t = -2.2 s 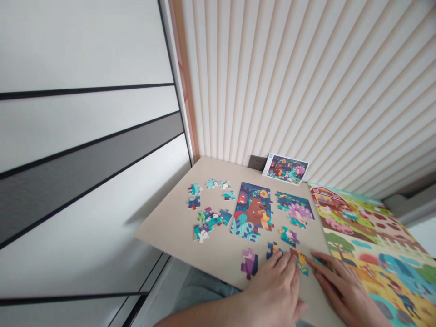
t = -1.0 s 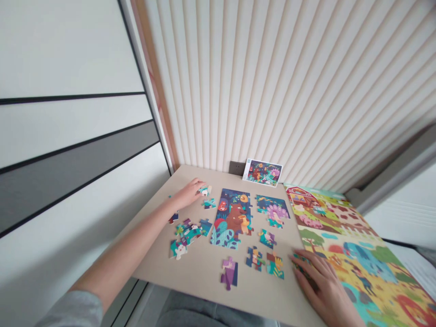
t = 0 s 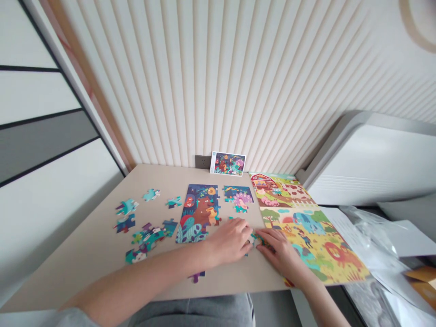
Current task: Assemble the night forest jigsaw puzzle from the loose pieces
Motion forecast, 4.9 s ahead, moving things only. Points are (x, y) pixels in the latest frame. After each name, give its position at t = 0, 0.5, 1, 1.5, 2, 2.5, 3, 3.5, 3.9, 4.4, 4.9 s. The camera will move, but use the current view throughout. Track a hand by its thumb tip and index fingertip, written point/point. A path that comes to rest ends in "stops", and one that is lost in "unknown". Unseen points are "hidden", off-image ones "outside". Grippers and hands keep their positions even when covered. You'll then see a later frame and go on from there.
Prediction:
light teal and white puzzle piece: (253, 239) (242, 241) (250, 238) (249, 237) hidden hidden hidden hidden (244, 238) stops
left hand: (252, 246)/(251, 236) (233, 256)/(243, 244) (245, 259)/(251, 244) (244, 259)/(251, 242) (189, 280)/(202, 266) (182, 296)/(199, 282) (187, 294)/(200, 281) stops
right hand: (260, 246)/(255, 234) (262, 247)/(254, 234) (264, 246)/(254, 238) (262, 247)/(252, 240) (241, 236)/(235, 228) (237, 229)/(235, 223) (242, 228)/(237, 225) (240, 231)/(234, 231) (222, 253)/(215, 240) (223, 252)/(216, 241) (223, 253)/(217, 244)

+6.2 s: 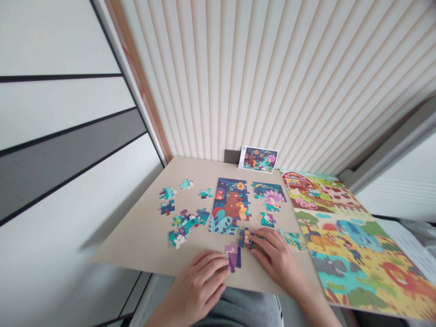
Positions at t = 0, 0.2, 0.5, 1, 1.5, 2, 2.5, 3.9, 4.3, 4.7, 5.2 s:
puzzle piece with yellow leaves: hidden hidden (266, 239) (265, 239) (259, 245) (259, 245) (259, 245) (259, 245) hidden hidden hidden
navy and orange puzzle piece: (247, 239) (258, 246) (254, 271) (251, 268) stops
teal puzzle piece with pink spot: (268, 219) (268, 219) (268, 219) (268, 219) (268, 219) (268, 218) (269, 218) (282, 207) (259, 242) (258, 243) (254, 255)
left hand: (223, 283)/(234, 272) (222, 282)/(235, 269) (223, 280)/(230, 262) (220, 273)/(228, 262) (220, 274)/(228, 262) (220, 274)/(227, 261) (220, 275)/(227, 262) (220, 273)/(228, 261) (220, 274)/(228, 261) stops
right hand: (256, 250)/(248, 239) (268, 261)/(260, 247) (268, 289)/(257, 272) (266, 248)/(262, 237) (268, 240)/(259, 232) (272, 226)/(267, 213) (274, 225)/(270, 213) (290, 211)/(283, 205) (270, 249)/(261, 238) (265, 250)/(258, 240) (263, 267)/(257, 251)

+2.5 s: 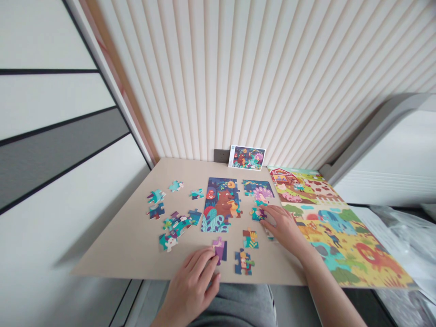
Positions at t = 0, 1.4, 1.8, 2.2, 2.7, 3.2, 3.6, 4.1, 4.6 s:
teal puzzle piece with pink spot: (259, 213) (271, 202) (250, 237) (249, 238) (247, 249) (243, 256) (234, 252) stops
puzzle piece with white rabbit: (168, 242) (168, 242) (168, 242) (168, 242) (168, 242) (168, 242) (169, 240) (165, 241) (151, 241)
left hand: (214, 272)/(221, 259) (213, 271)/(221, 258) (214, 272)/(221, 258) (215, 273)/(222, 258) (216, 274)/(221, 257) (217, 272)/(222, 258) (178, 259)/(182, 245) (163, 249)/(160, 231) (147, 251)/(143, 236)
right hand: (264, 219)/(260, 208) (278, 205)/(272, 200) (261, 242)/(252, 233) (256, 244)/(249, 235) (255, 260)/(249, 245) (251, 267)/(243, 248) (242, 265)/(234, 244) (243, 259)/(237, 240) (244, 258)/(237, 240)

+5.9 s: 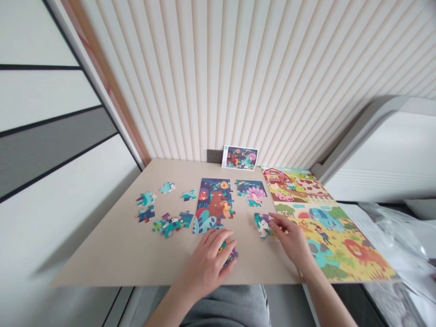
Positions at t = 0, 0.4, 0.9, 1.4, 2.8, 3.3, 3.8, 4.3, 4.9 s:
puzzle piece with white rabbit: (263, 224) (262, 215) (257, 210) (243, 244) (182, 261) (183, 261) hidden hidden hidden
teal and purple puzzle piece: (163, 223) (163, 223) (163, 223) (163, 223) (151, 231) (157, 232) (201, 243) (260, 205) (249, 199)
left hand: (231, 259)/(238, 245) (230, 259)/(238, 247) (231, 259)/(238, 248) (234, 269)/(232, 254) (154, 238)/(155, 221) (157, 240)/(158, 222) (199, 253)/(204, 229) (196, 244)/(203, 230) (197, 245)/(205, 233)
right hand: (271, 221)/(269, 214) (269, 213)/(265, 208) (264, 211)/(262, 206) (251, 242)/(248, 235) (196, 261)/(188, 254) (210, 269)/(203, 250) (214, 248)/(209, 232) (267, 207)/(264, 198) (251, 196)/(249, 191)

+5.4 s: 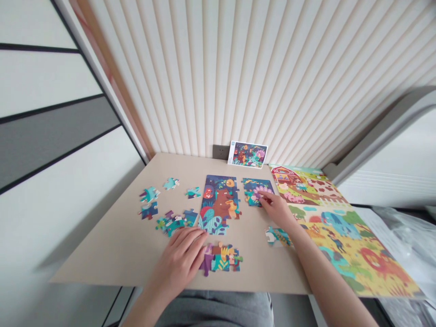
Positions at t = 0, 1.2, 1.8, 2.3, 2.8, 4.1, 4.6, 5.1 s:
teal and purple puzzle piece: (255, 199) (262, 208) (261, 209) (261, 210) (253, 200) (254, 196) (255, 210) (234, 243)
left hand: (202, 247)/(211, 235) (202, 248)/(211, 237) (202, 248)/(211, 238) (202, 248)/(211, 238) (202, 248)/(210, 238) (202, 248)/(211, 238) (196, 254)/(205, 244) (181, 273)/(193, 259)
right hand: (261, 198)/(257, 192) (270, 209)/(266, 205) (274, 204)/(270, 200) (260, 218)/(259, 205) (251, 207)/(250, 196) (254, 203)/(254, 189) (258, 216)/(255, 201) (238, 254)/(230, 236)

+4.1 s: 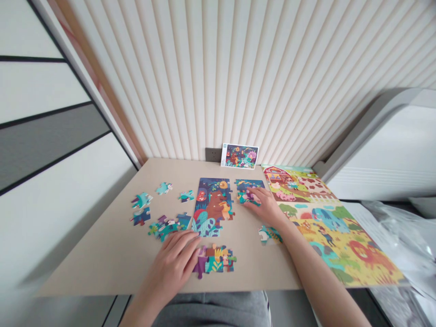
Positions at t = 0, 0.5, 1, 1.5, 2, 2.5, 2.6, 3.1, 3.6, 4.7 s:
puzzle piece with yellow leaves: (215, 260) (215, 260) (215, 260) (215, 260) (215, 260) (215, 260) (215, 260) (216, 258) (210, 254) (184, 261)
purple puzzle piece with navy edge: (201, 262) (201, 262) (201, 262) (201, 262) (201, 262) (201, 262) (201, 262) (201, 262) (201, 262) (214, 254)
teal and purple puzzle piece: (247, 196) (247, 210) (225, 244) (197, 263) (179, 249) (131, 233) (132, 231) (136, 236) stops
left hand: (195, 250)/(204, 240) (189, 257)/(198, 246) (174, 277)/(186, 263) (191, 276)/(195, 249) (175, 263)/(177, 239) (128, 245)/(126, 227) (129, 245)/(126, 228) (135, 248)/(135, 231) (134, 247)/(134, 229) (131, 249)/(138, 228)
right hand: (246, 203)/(247, 189) (250, 215)/(247, 201) (231, 254)/(222, 237) (205, 275)/(199, 253) (241, 254)/(234, 240) (292, 235)/(294, 220) (292, 233)/(295, 220) (221, 266)/(214, 246) (215, 264)/(210, 245) (213, 266)/(210, 246)

